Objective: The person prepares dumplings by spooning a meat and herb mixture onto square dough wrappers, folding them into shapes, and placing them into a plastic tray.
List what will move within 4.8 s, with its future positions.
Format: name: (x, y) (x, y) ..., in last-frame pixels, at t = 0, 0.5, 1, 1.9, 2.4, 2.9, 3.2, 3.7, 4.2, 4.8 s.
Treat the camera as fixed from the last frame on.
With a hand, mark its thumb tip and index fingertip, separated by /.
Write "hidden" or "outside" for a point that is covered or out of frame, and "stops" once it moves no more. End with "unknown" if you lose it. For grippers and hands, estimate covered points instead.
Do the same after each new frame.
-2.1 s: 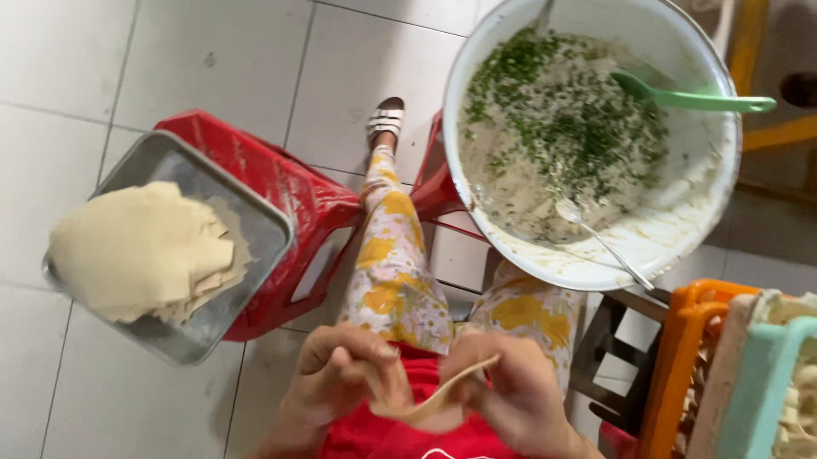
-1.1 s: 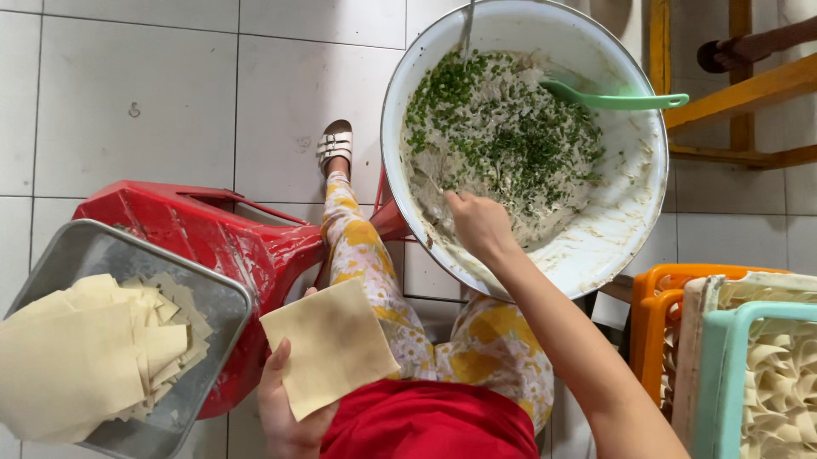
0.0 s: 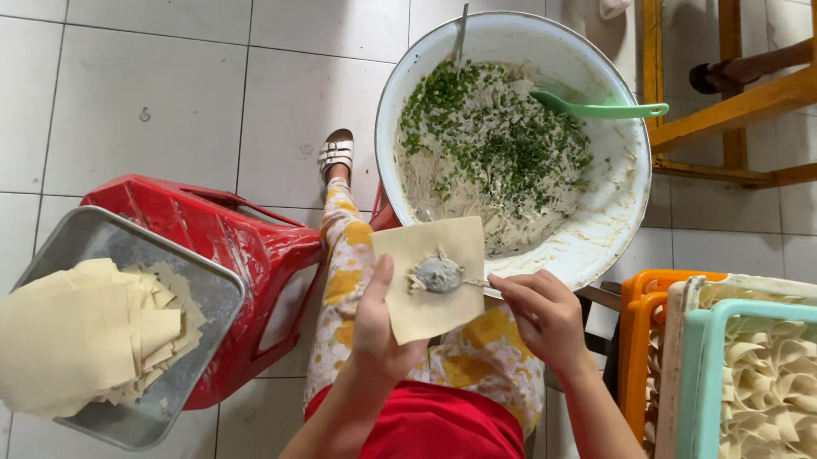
metal spoon: (470, 280) (508, 231) (495, 253) (495, 253) (475, 238) (479, 256) (463, 243) (482, 278) (537, 259) (525, 253)
square dough wrapper: (430, 278) (413, 280) (423, 283) (452, 313) (326, 305) (332, 291) (353, 292) (393, 284) (416, 276) (457, 298)
left hand: (390, 265)/(424, 248) (370, 269)/(405, 256) (376, 273)/(419, 259) (419, 313)/(438, 288) (279, 307)/(302, 276) (290, 291)/(307, 265) (311, 288)/(331, 261) (351, 279)/(377, 256) (371, 270)/(402, 247) (396, 281)/(452, 262)
right hand: (512, 299)/(495, 287) (535, 265)/(527, 250) (453, 358)/(459, 325) (499, 366)/(485, 344) (497, 276)/(504, 265) (522, 279)/(505, 283) (494, 264)/(494, 277) (536, 315)/(515, 304) (570, 298)/(558, 284) (479, 358)/(471, 351)

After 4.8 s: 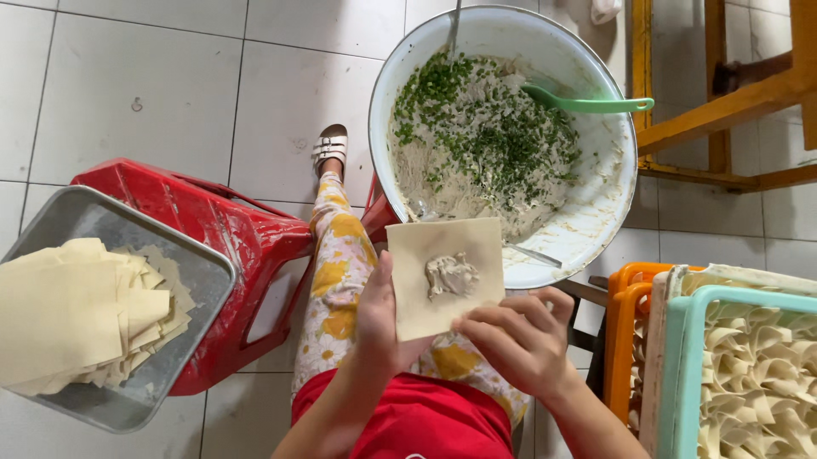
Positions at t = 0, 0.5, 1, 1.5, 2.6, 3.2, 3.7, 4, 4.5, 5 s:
square dough wrapper: (447, 277) (450, 282) (458, 266) (499, 290) (488, 282) (489, 288) (506, 288) (490, 294) (535, 343) outside
left hand: (387, 261)/(443, 244) (467, 312)/(479, 292) (435, 286)/(427, 277) (488, 316)/(493, 293) (486, 302)/(485, 262) (469, 286)/(477, 270) (485, 316)/(484, 272) (473, 293)/(479, 275) (509, 321)/(529, 315) (464, 298)/(485, 295)
right hand: (466, 332)/(460, 327) (480, 274)/(475, 267) (490, 287)/(492, 276) (515, 288)/(517, 290) (503, 334)/(508, 289) (495, 296)/(483, 294) (500, 295)/(487, 294) (514, 354)/(537, 281) (524, 352)/(525, 339) outside

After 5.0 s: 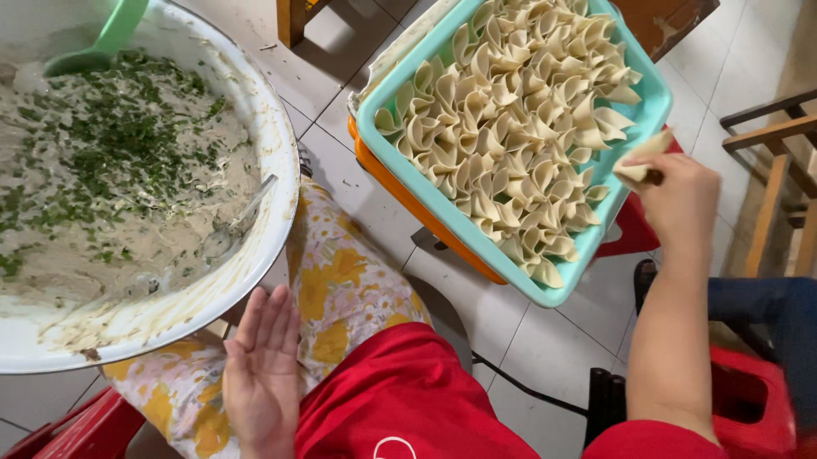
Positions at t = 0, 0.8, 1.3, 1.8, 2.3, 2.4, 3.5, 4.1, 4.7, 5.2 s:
metal spoon: (248, 210) (248, 210) (248, 210) (248, 210) (248, 210) (248, 210) (211, 212) (165, 252) (212, 241) (189, 223)
square dough wrapper: (641, 161) (596, 174) hidden hidden hidden hidden hidden hidden hidden hidden
square dough wrapper: hidden hidden hidden outside outside outside (195, 435) outside stops
left hand: (229, 348)/(262, 303) (169, 388)/(203, 341) outside/(82, 445) outside outside outside outside/(176, 396) outside outside outside
right hand: (628, 183)/(631, 171) (607, 185)/(595, 182) (650, 192)/(667, 184) (321, 402)/(315, 378) (336, 348)/(327, 332) (335, 347)/(329, 330) (246, 194)/(241, 201) (209, 229)/(173, 240) (251, 214)/(226, 228) (256, 203)/(221, 217)

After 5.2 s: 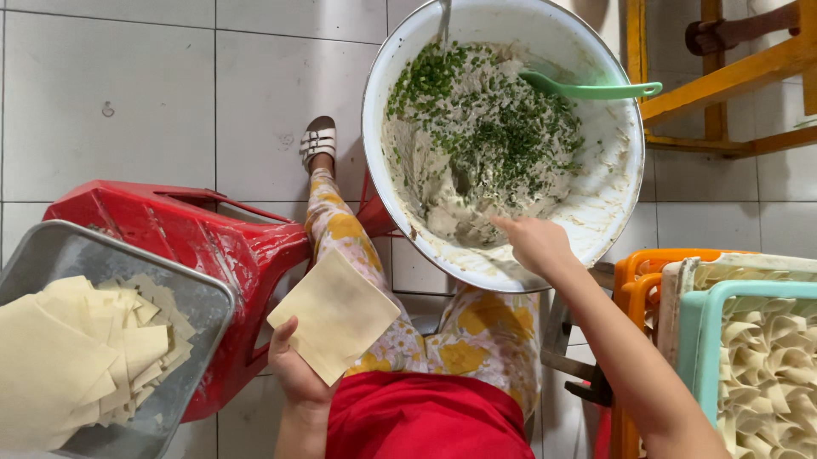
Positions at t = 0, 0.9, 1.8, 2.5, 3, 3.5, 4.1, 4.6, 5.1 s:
metal spoon: (475, 209) (518, 236) (475, 240) (473, 268) (518, 283) (506, 255) (497, 246) (493, 241) (487, 260)
square dough wrapper: (333, 316) (332, 319) (353, 297) (402, 264) (433, 272) (438, 275) (469, 303) (332, 291) (352, 279)
left hand: (295, 325)/(316, 290) (295, 326)/(318, 295) (307, 310)/(332, 274) (365, 266)/(382, 246) (389, 264)/(418, 247) (389, 267)/(423, 245) (409, 280)/(446, 274) (271, 304)/(298, 270) (296, 287)/(321, 255)
right hand: (527, 242)/(492, 224) (555, 271)/(530, 242) (534, 270)/(495, 253) (524, 301)/(504, 282) (562, 305)/(541, 293) (489, 327)/(495, 297) (520, 350)/(516, 321) (532, 259)/(525, 265) (527, 273)/(525, 287)

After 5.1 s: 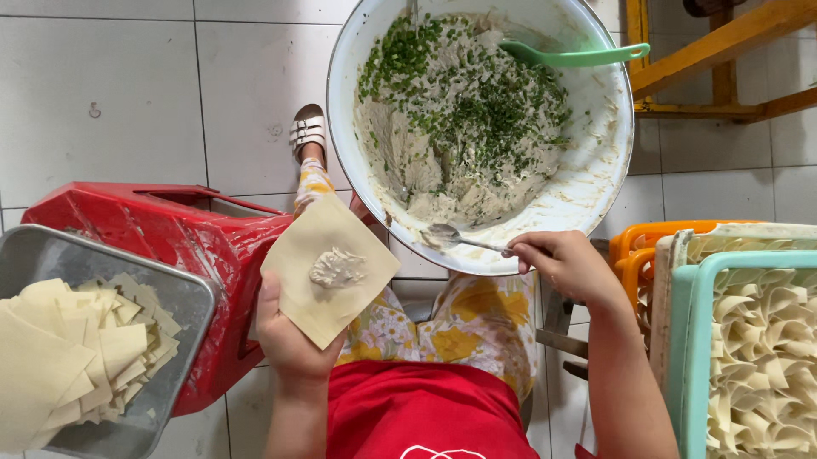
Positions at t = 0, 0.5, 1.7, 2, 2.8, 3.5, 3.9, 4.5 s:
metal spoon: (474, 242) (456, 220) (497, 241) (490, 246) (483, 239) (479, 233) stops
square dough wrapper: (329, 269) (317, 278) (380, 267) (403, 271) (433, 285) (476, 274) (487, 263) (507, 301)
left hand: (270, 279)/(299, 246) (259, 292)/(286, 261) (326, 268)/(364, 243) (341, 264)/(386, 237) (464, 316)/(470, 297) (468, 305)/(473, 284) (467, 283)/(471, 269) (499, 323)/(489, 280)
right hand: (515, 254)/(515, 269) (486, 232)/(488, 253) (526, 275)/(522, 268) (499, 286)/(504, 260) (460, 270)/(458, 262) (501, 269)/(496, 274) (501, 271)/(496, 271) (512, 298)/(512, 297)

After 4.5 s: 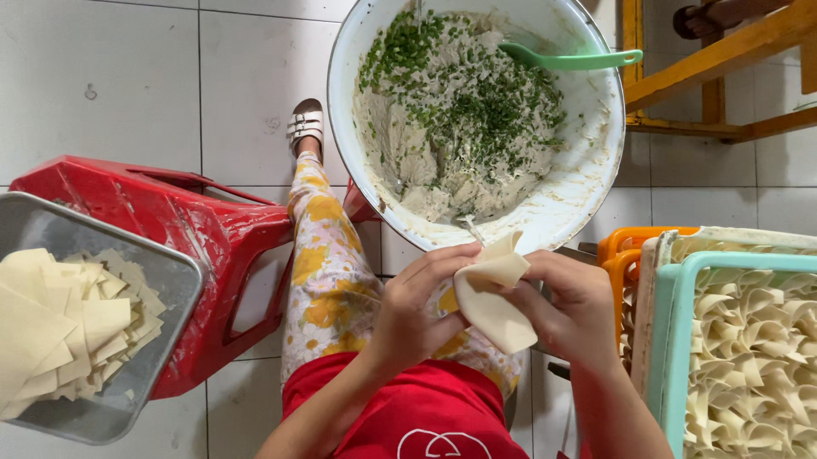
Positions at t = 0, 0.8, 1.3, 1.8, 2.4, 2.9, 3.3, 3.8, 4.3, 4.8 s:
square dough wrapper: (494, 291) (466, 275) (482, 271) (488, 297) (556, 347) outside outside outside outside outside
left hand: (486, 313)/(478, 269) (445, 270)/(459, 252) (464, 301)/(458, 251) (470, 283)/(480, 271) (507, 324)/(529, 313) (410, 254)/(435, 245) (381, 243)/(406, 234) (359, 228)/(378, 219) (358, 229)/(374, 218) (336, 231)/(356, 218)
right hand: (499, 288)/(499, 288) (473, 286)/(454, 287) (468, 288)/(465, 284) (494, 312)/(505, 290) (543, 360)/(540, 359) outside outside outside outside outside

